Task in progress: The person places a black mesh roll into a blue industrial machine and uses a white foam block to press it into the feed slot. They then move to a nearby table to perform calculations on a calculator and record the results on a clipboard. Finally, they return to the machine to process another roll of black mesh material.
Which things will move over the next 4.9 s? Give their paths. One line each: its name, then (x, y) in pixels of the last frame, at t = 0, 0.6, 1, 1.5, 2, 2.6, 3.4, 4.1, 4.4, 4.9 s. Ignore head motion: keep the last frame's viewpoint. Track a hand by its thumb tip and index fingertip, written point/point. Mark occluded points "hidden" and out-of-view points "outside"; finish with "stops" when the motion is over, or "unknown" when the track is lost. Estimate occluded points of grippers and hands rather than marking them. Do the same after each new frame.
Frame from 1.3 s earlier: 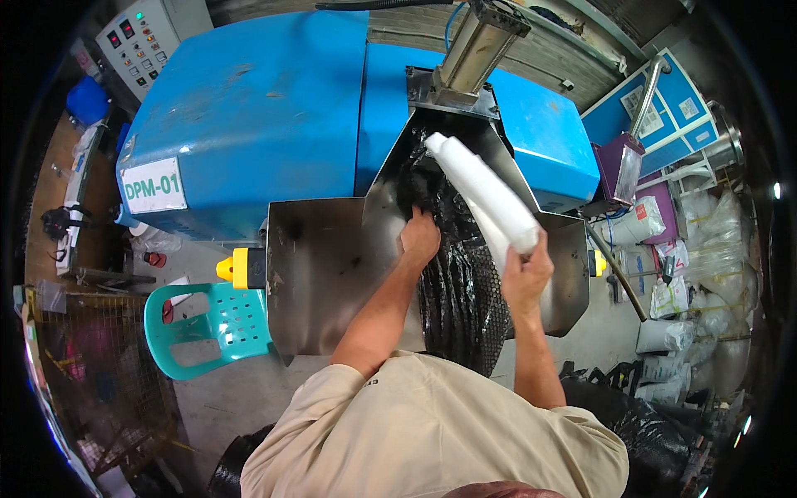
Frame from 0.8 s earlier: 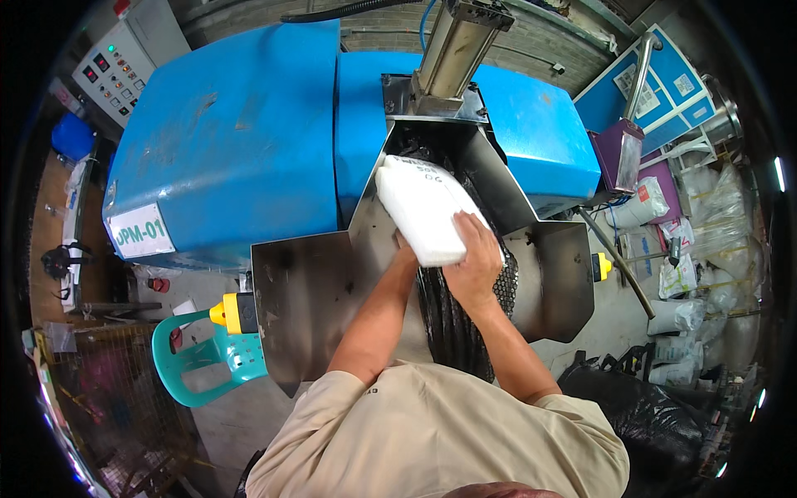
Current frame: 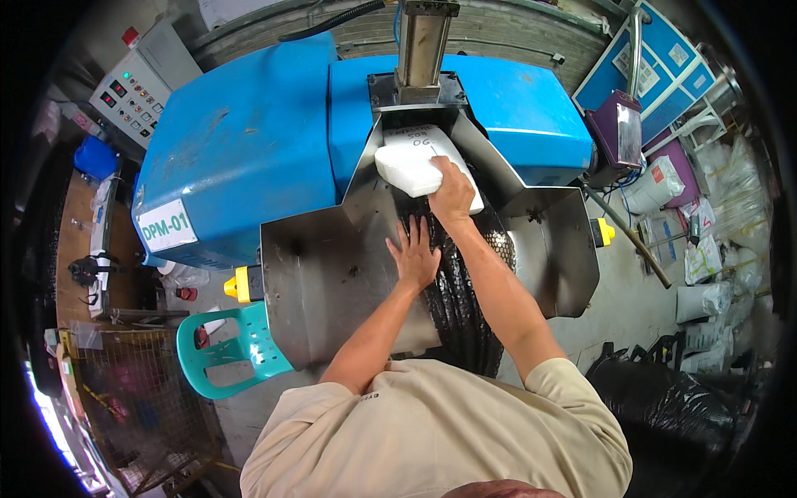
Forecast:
white foam block: (421, 164) (422, 162) (507, 257) (499, 248) (431, 155) (386, 127) (226, 128) stops
black mesh roll with loose sheet: (461, 293) (461, 277) (465, 273) (455, 303) (427, 290) (427, 290) (427, 290) (445, 356) (440, 394) (418, 469)
left hand: (436, 249)/(420, 217) (434, 223)/(421, 200) (433, 217)/(422, 194) (428, 292)/(411, 259) (396, 317)/(379, 288) (390, 358)/(381, 333) (406, 389)/(405, 369) (444, 412)/(445, 403) (416, 367)/(418, 365) (419, 431)/(447, 416)
right hand: (432, 175)/(433, 162) (435, 165)/(437, 156) (545, 291)/(553, 277) (541, 280)/(546, 269) (431, 154)/(429, 142) (431, 159)/(436, 139) (507, 332)/(518, 325) (439, 374)/(452, 358) (425, 435)/(450, 410) (385, 433)/(384, 433)

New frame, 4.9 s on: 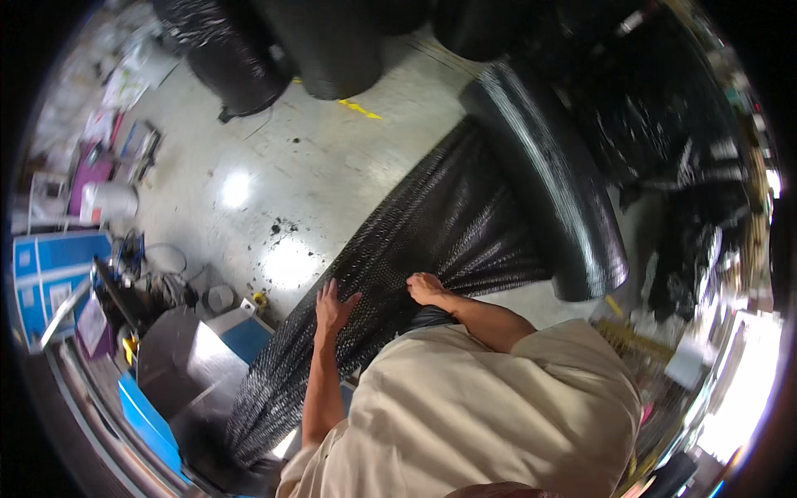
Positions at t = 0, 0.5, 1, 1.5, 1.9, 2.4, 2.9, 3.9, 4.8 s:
black mesh roll with loose sheet: (398, 255) (447, 262) (424, 254) (460, 265) (516, 290) (542, 344) (427, 427) (437, 410) (403, 409)
left hand: (358, 295)/(330, 278) (365, 299)/(361, 295) (207, 447)/(186, 430) (316, 242)/(308, 223) (485, 276)/(474, 272) (473, 347)/(454, 328) (381, 436)/(348, 432) (410, 351)/(367, 352) (413, 350)/(382, 349)
right hand: (406, 291)/(410, 288) (424, 308)/(423, 311) (497, 252)/(491, 258) (502, 286)/(500, 275) (461, 354)/(472, 355) (539, 305)/(517, 309) (536, 232)/(526, 225) (591, 213)/(580, 199) (554, 218)/(548, 204)

